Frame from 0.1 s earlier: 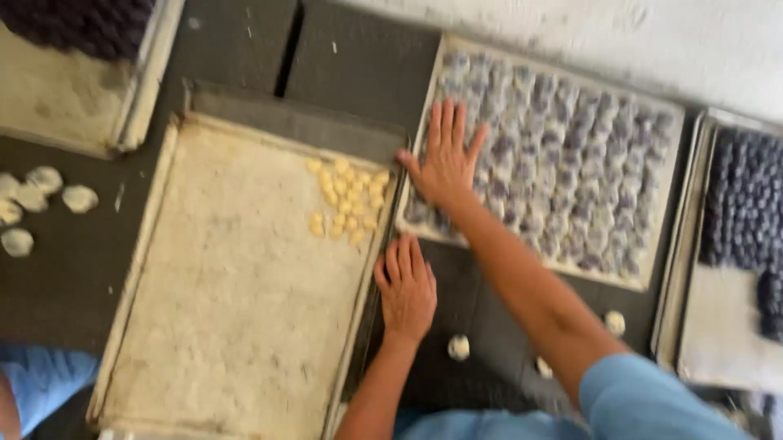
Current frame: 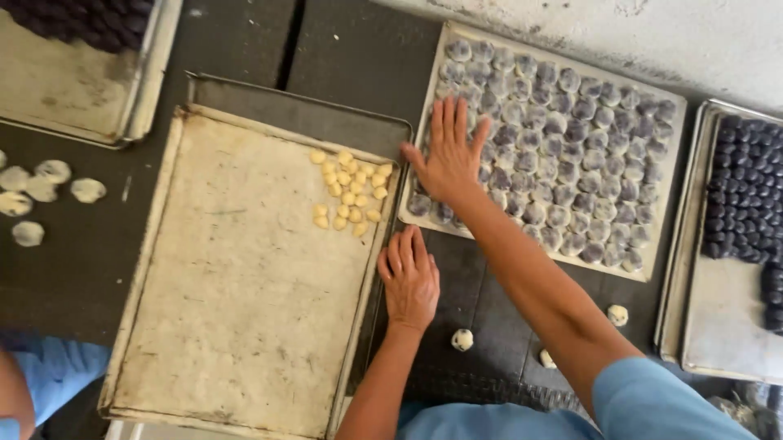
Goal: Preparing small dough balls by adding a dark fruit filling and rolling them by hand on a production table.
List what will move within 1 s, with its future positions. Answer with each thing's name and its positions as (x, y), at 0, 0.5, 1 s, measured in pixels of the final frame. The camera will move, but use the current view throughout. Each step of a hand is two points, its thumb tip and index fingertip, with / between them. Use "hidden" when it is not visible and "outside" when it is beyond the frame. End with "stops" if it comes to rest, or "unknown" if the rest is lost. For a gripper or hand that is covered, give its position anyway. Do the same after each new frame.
left hand: (428, 249)/(414, 223) (432, 252)/(422, 228) (439, 248)/(430, 226)
right hand: (395, 147)/(432, 99) (424, 181)/(471, 133) (493, 183)/(527, 144)

